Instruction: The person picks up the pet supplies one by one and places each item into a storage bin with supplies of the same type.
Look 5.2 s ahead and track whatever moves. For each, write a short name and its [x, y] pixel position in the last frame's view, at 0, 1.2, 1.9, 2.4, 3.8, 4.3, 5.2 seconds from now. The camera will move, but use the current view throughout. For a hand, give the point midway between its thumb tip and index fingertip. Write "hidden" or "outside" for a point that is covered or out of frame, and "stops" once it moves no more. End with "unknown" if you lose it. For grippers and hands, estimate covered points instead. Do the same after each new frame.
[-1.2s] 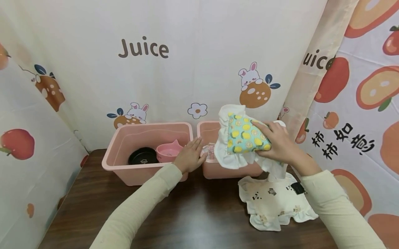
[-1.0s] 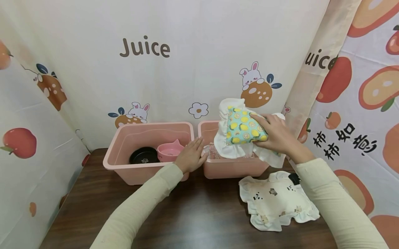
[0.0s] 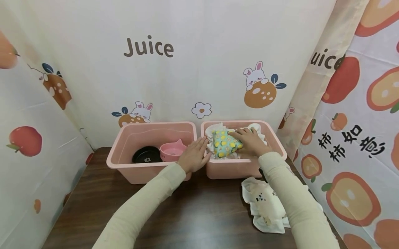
right hand: [232, 143] [232, 150] [230, 151] [229, 151] [256, 156] [277, 182] [274, 204]

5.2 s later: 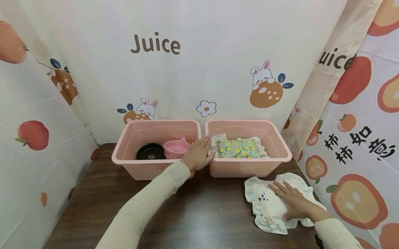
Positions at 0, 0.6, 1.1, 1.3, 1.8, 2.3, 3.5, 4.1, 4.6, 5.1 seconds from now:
cream bear-print ruffled pet pillow: [282, 201] [283, 201] [282, 201] [283, 201] [285, 206] [289, 199] [254, 137] [246, 134] [243, 142] [243, 144]
right hand: [277, 205] [276, 206] [274, 205] [274, 204] [278, 208] [283, 199] [257, 137] [245, 134] [237, 141] [234, 143]

